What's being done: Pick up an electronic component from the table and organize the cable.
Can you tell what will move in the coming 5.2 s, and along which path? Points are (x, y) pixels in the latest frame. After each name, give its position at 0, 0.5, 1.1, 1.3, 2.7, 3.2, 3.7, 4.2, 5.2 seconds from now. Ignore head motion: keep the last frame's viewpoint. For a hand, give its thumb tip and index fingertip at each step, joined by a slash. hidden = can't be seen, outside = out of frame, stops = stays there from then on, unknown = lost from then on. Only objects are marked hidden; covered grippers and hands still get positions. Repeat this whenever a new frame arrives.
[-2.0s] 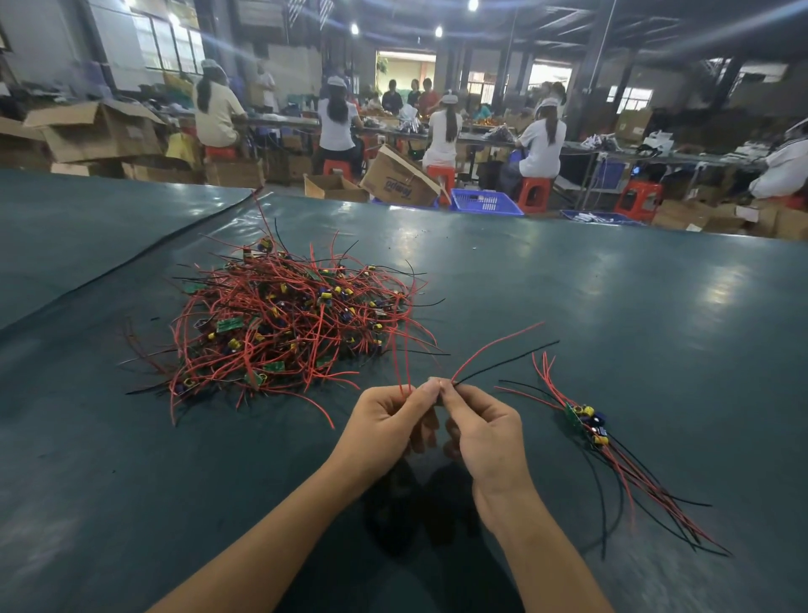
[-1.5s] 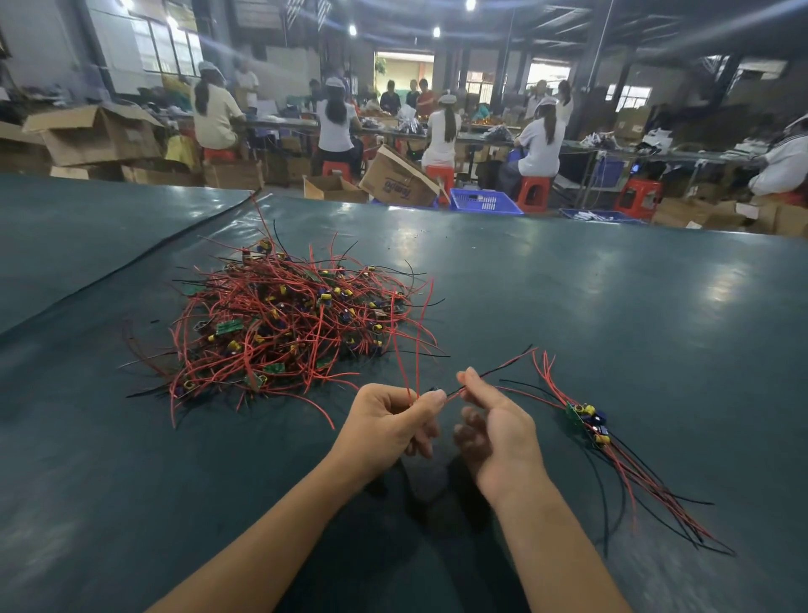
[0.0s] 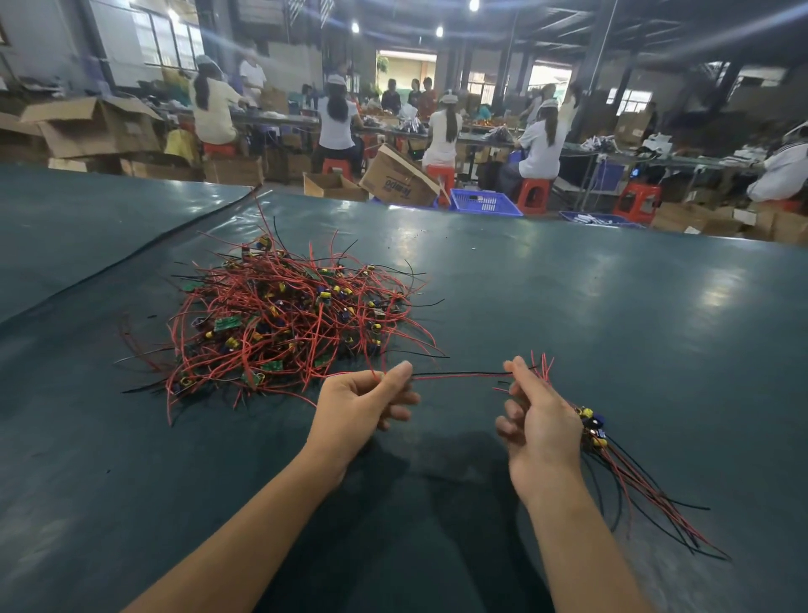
small circuit board with red and black wires: (394, 378) (383, 370) (435, 397) (436, 393) (444, 392) (438, 403) (426, 390) (428, 397) (421, 382)
left hand: (409, 363)/(411, 389) (389, 347)/(392, 344) (444, 420)/(436, 409) (452, 401)/(445, 413) (448, 387)/(439, 426) (447, 395)/(432, 429) (434, 384)/(424, 420) (436, 389)/(421, 424) (431, 385)/(424, 420)
right hand: (508, 360)/(505, 370) (464, 368)/(440, 378) (446, 370)/(434, 394) (450, 372)/(443, 402) (451, 375)/(437, 389) (529, 370)/(524, 375) (434, 375)/(417, 385) (525, 375)/(513, 378) (426, 377)/(410, 377)

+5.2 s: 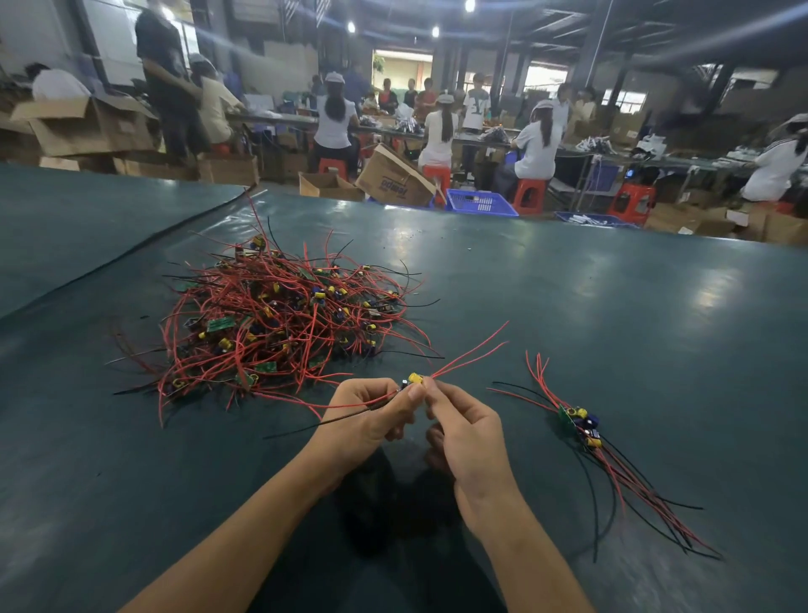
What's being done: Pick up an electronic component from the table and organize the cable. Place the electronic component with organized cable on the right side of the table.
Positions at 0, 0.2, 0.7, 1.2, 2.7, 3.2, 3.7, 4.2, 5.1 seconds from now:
small circuit board with red and black wires: (413, 383) (418, 380) (514, 379) (546, 409) (544, 436) stops
small circuit board with red and black wires: hidden hidden hidden hidden (386, 416) (427, 360) (446, 408) (438, 404) (410, 399)
left hand: (423, 385)/(417, 421) (425, 387)/(422, 417) (441, 428)/(438, 426) (390, 369)/(391, 369) (401, 423)/(421, 433) (358, 368)/(357, 346) (372, 389)/(373, 373) (435, 395)/(438, 395) (434, 390)/(436, 420)
right hand: (419, 377)/(403, 378) (425, 377)/(413, 381) (520, 364)/(508, 360) (534, 408)/(548, 376) (460, 376)/(475, 373) (457, 378)/(453, 382) (468, 372)/(439, 382) (455, 373)/(432, 389) (429, 390)/(422, 397)

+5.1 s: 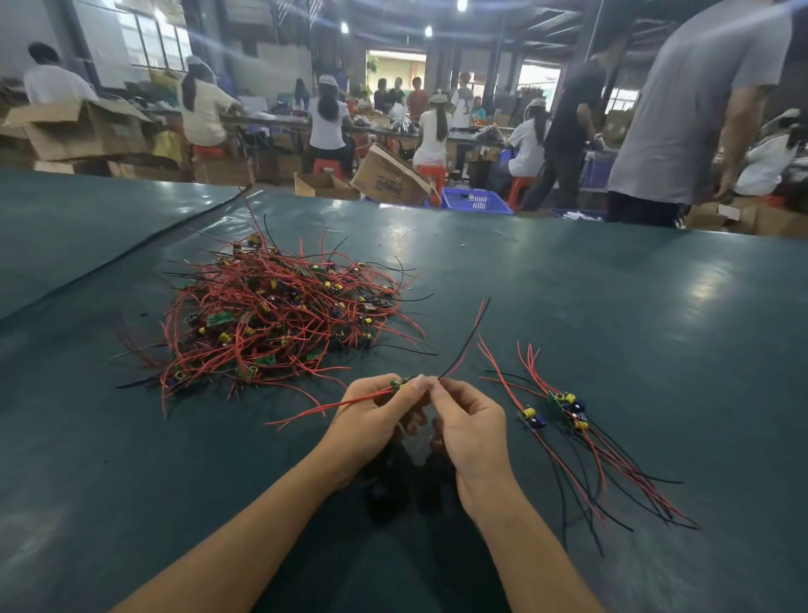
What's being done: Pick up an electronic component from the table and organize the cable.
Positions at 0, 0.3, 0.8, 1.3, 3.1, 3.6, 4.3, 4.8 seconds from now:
small circuit board with red and black wires: (404, 386) (394, 387) (382, 373) (397, 385) (413, 373) (428, 383) (392, 358) (427, 377)
left hand: (427, 376)/(430, 404) (419, 371)/(421, 406) (403, 358)/(408, 387) (417, 367)/(418, 404) (412, 384)/(415, 409) (430, 373)/(431, 419) (397, 345)/(411, 391) (428, 369)/(435, 416)
right hand: (423, 378)/(416, 383) (485, 363)/(488, 368) (434, 357)/(419, 377) (491, 360)/(495, 367) (433, 366)/(428, 377) (437, 373)/(427, 382) (516, 343)/(497, 358) (430, 363)/(426, 372)

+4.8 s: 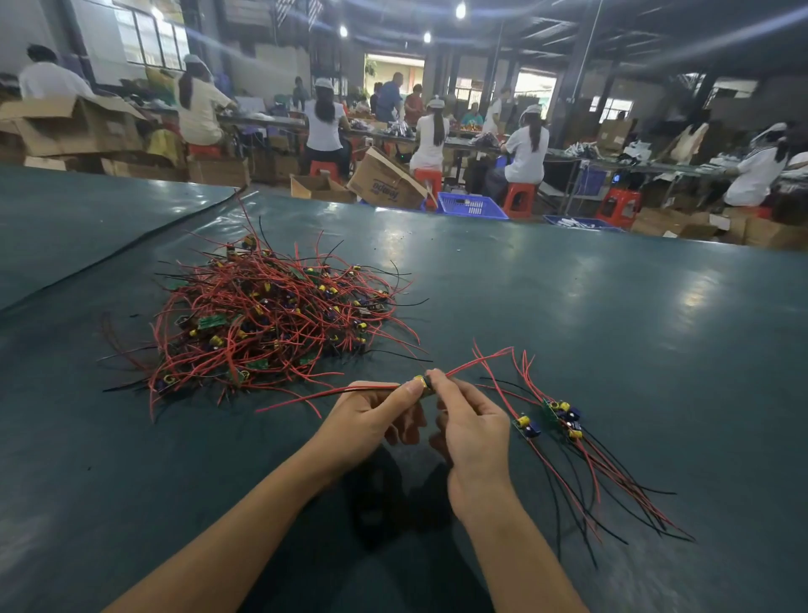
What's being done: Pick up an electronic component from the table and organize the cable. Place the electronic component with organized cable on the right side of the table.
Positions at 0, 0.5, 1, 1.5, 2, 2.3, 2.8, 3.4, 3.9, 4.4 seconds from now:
small circuit board with red and black wires: (422, 386) (410, 384) (474, 380) (532, 405) stops
small circuit board with red and black wires: hidden hidden hidden hidden hidden hidden (393, 410) (413, 422) (409, 388) (423, 393)
left hand: (423, 377)/(428, 425) (408, 369)/(414, 426) (388, 358)/(386, 399) (288, 373)/(295, 344) (297, 357)/(305, 341) (360, 360)/(366, 352) (423, 396)/(433, 379) (387, 420)/(407, 393) (408, 401)/(401, 386) (412, 407)/(419, 380)
right hand: (424, 370)/(420, 380) (468, 348)/(439, 395) (493, 367)/(473, 407) (514, 386)/(499, 392) (498, 385)/(502, 384) (456, 382)/(457, 382) (398, 402)/(390, 390) (494, 367)/(490, 350) (443, 378)/(446, 366) (434, 374)/(424, 389)

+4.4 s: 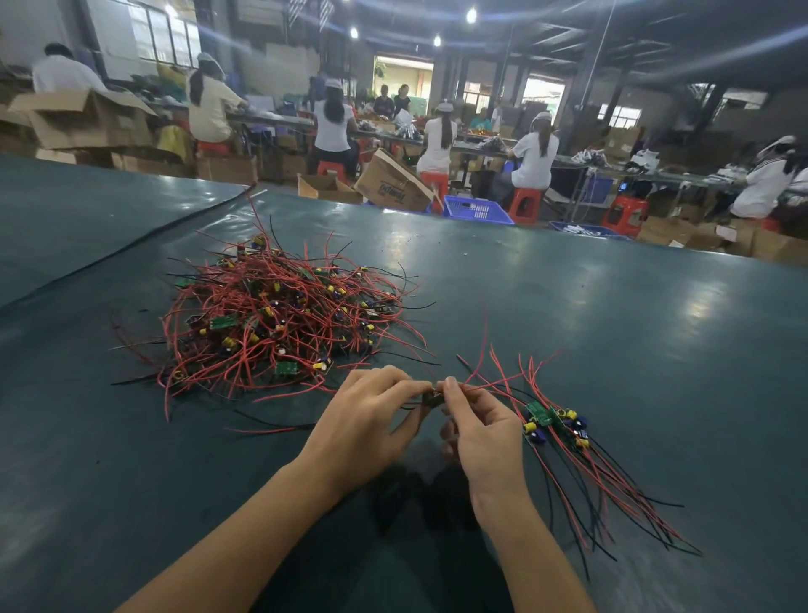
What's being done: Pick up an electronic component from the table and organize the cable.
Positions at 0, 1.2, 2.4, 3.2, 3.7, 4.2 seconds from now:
small circuit board with red and black wires: (432, 396) (410, 385) (397, 378) (380, 357) (379, 357) (420, 415)
left hand: (421, 410)/(428, 383) (427, 369)/(444, 401) (418, 371)/(422, 409) (399, 349)/(400, 387) (384, 338)/(391, 372) (435, 400)/(439, 420)
right hand: (443, 377)/(434, 392) (438, 378)/(426, 383) (473, 366)/(454, 385) (497, 372)/(479, 371) (489, 363)/(436, 376) (416, 388)/(401, 403)

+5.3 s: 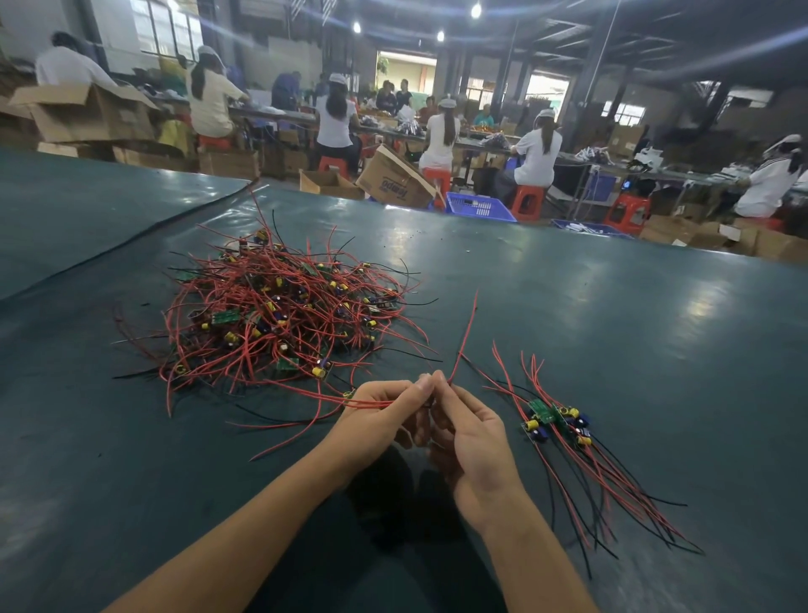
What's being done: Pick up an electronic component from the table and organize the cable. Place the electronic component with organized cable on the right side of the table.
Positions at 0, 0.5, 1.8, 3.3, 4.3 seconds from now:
small circuit board with red and black wires: (425, 396) (409, 387) (410, 387) (543, 415) (543, 415)
small circuit board with red and black wires: (319, 368) (319, 368) (319, 368) (409, 377) (448, 383)
left hand: (436, 378)/(450, 410) (423, 374)/(417, 410) (408, 355)/(417, 410) (414, 386)/(427, 360) (435, 400)/(433, 357)
right hand: (426, 378)/(411, 386) (512, 369)/(502, 367) (430, 366)/(406, 425) (482, 364)/(453, 379) (462, 373)/(455, 380)

